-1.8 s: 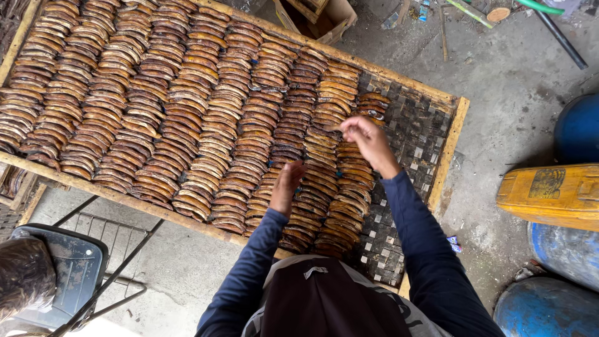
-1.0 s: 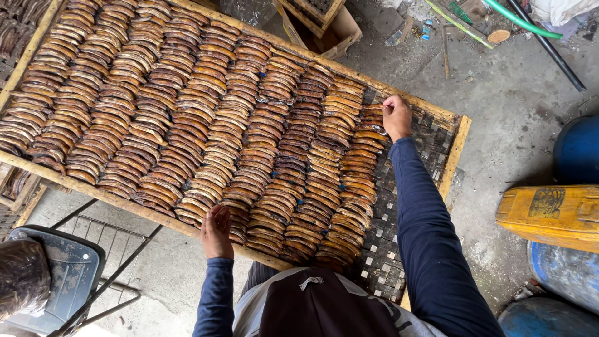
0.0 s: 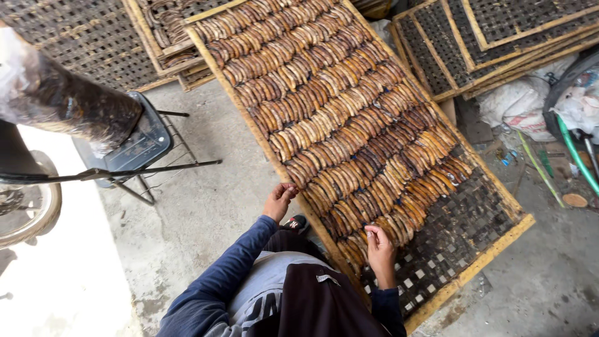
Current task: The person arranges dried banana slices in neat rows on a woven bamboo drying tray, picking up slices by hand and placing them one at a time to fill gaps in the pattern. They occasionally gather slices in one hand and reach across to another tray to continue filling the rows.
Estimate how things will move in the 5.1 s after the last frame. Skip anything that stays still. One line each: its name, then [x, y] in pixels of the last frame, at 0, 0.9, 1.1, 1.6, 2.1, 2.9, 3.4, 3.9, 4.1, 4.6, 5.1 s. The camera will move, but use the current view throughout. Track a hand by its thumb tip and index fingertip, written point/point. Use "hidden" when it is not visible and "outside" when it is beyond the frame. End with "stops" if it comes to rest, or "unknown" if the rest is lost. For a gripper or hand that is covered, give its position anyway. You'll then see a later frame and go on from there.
left hand: [293, 186]/[297, 185] [202, 154]/[206, 154] [201, 154]/[205, 153] [182, 111]/[184, 112] [193, 28]/[192, 25] outside outside outside outside outside [246, 1]/outside
right hand: [370, 231]/[368, 227] [268, 181]/[268, 177] [264, 159]/[262, 155] [225, 90]/[221, 85] [274, 73]/[276, 73] [278, 80]/[280, 80] [273, 86]/[276, 84] [271, 89]/[273, 86] [270, 87]/[272, 85] [262, 60]/[264, 59] [263, 66]/[264, 63]

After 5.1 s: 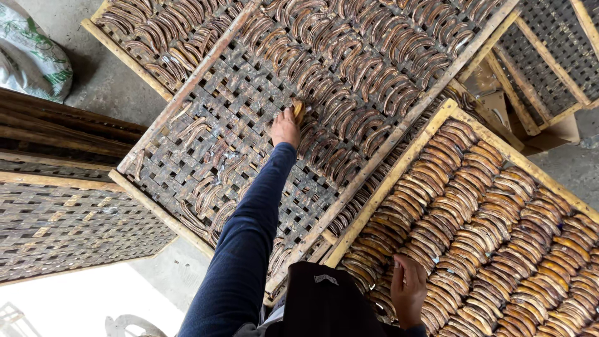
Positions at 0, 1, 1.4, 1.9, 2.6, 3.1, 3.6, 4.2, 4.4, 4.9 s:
large bunch of dried banana slices: [298, 112] [324, 139] [327, 142] [330, 141] [330, 139] [315, 137] [272, 218] [274, 223] [294, 202] [298, 201]
left hand: [296, 118]/[288, 106] [352, 176]/[323, 133] [333, 155]/[314, 128] [344, 160]/[314, 134] [322, 137]/[318, 123] [326, 138]/[313, 122] [278, 226]/[280, 216] [284, 227]/[281, 217] [304, 206]/[300, 195] [310, 204]/[306, 192]
right hand: [399, 263]/[398, 256] [420, 275]/[419, 268] [429, 292]/[430, 288] [430, 291]/[430, 286] [429, 296]/[431, 293] [422, 283]/[421, 279] [351, 144]/[365, 133] [377, 122]/[392, 124] [381, 116]/[390, 114] [278, 47]/[267, 37]

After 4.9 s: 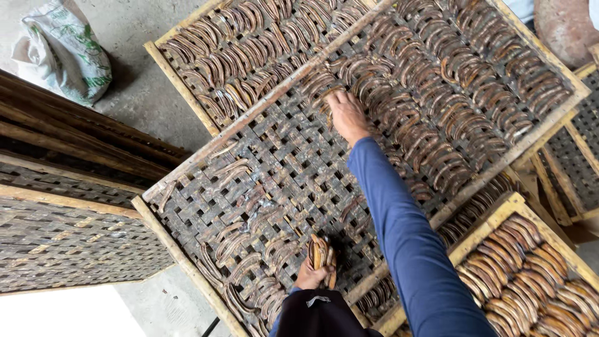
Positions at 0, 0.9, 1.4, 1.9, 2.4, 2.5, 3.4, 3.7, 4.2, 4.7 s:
large bunch of dried banana slices: [321, 258] [322, 255] [321, 251] [322, 248] [310, 248] [315, 258] outside outside outside outside
small bunch of dried banana slices: [329, 97] [348, 137] [363, 158] [379, 170] [418, 278] [422, 330] outside outside outside outside
left hand: [334, 265]/[330, 249] [334, 262]/[330, 247] [334, 258]/[329, 246] [335, 253]/[330, 240] [320, 251]/[322, 238] [321, 272]/[323, 254] outside outside outside outside
right hand: [333, 101]/[323, 90] [357, 145]/[346, 124] [373, 168]/[361, 142] [382, 181]/[389, 164] [414, 283]/[408, 276] outside/[408, 329] outside outside outside outside

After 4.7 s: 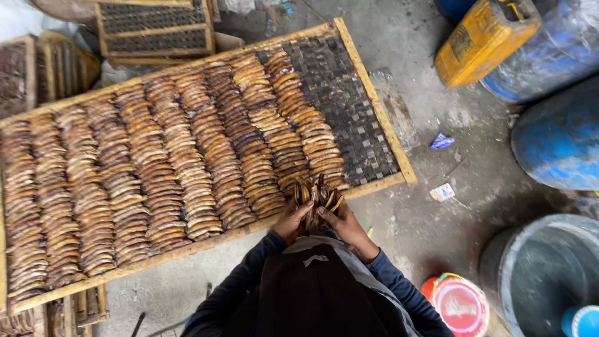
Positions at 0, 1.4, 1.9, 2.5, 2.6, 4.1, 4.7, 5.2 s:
large bunch of dried banana slices: [306, 196] [302, 176] [293, 189] [299, 186] [298, 188] [285, 219] [268, 156] [271, 145]
dried banana slice: hidden [336, 125] [349, 138] [362, 155] [366, 143] [268, 56] stops
left hand: [309, 203]/[311, 190] [302, 183]/[305, 171] [294, 197]/[295, 185] [299, 192]/[301, 181] [299, 194]/[303, 184] [283, 228]/[287, 216] [271, 161]/[276, 153] [278, 143]/[271, 141]
right hand: [321, 210]/[324, 194] [334, 137]/[324, 140] [351, 150]/[343, 141] [365, 157]/[353, 149] [363, 144]/[354, 137] [267, 49]/[267, 45] [280, 64]/[278, 61] [274, 125]/[262, 112]

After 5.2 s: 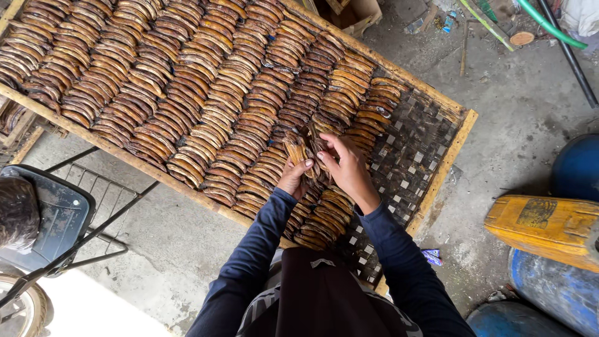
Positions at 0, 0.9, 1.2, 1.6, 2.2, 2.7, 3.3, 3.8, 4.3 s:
large bunch of dried banana slices: [305, 154] [293, 166] [285, 175] [288, 175] [295, 162] [294, 168] [274, 183] [280, 183] [280, 187]
dried banana slice: [318, 142] [371, 99] [383, 70] [387, 77] [393, 79] stops
dried banana slice: hidden hidden hidden hidden [311, 159] [333, 159] [416, 91] [412, 99] [420, 98]
left hand: [311, 162]/[309, 149] [285, 168]/[306, 160] [274, 178]/[293, 170] [278, 179]/[293, 171] [288, 167]/[304, 162] [288, 171]/[305, 166] [267, 187]/[280, 178] [273, 187]/[286, 179] [273, 190]/[286, 184]
right hand: [321, 152]/[323, 133] [386, 96]/[387, 90] [397, 62]/[398, 57] [397, 78]/[395, 74] [315, 165]/[313, 148] [343, 160]/[338, 157] [422, 90]/[418, 87] [419, 93]/[420, 88] [430, 97]/[426, 85]

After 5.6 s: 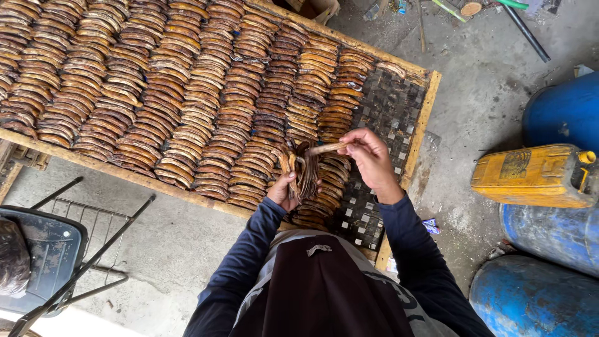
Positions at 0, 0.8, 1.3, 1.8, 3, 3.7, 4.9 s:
large bunch of dried banana slices: [300, 171] [282, 185] [280, 183] [281, 184] [293, 182] [282, 173] [274, 182]
dried banana slice: [327, 148] [383, 71] [382, 80] [384, 74] hidden hidden hidden
left hand: [294, 173]/[311, 168] [276, 188]/[289, 182] [275, 187]/[289, 180] [275, 188]/[288, 180] [293, 186]/[298, 175] [281, 162]/[271, 150] [275, 187]/[267, 174]
right hand: [349, 145]/[347, 139] [387, 73]/[375, 69] [390, 89]/[393, 81] [397, 73]/[398, 70] [295, 198]/[300, 183] [285, 177]/[289, 161] [283, 169]/[288, 163]

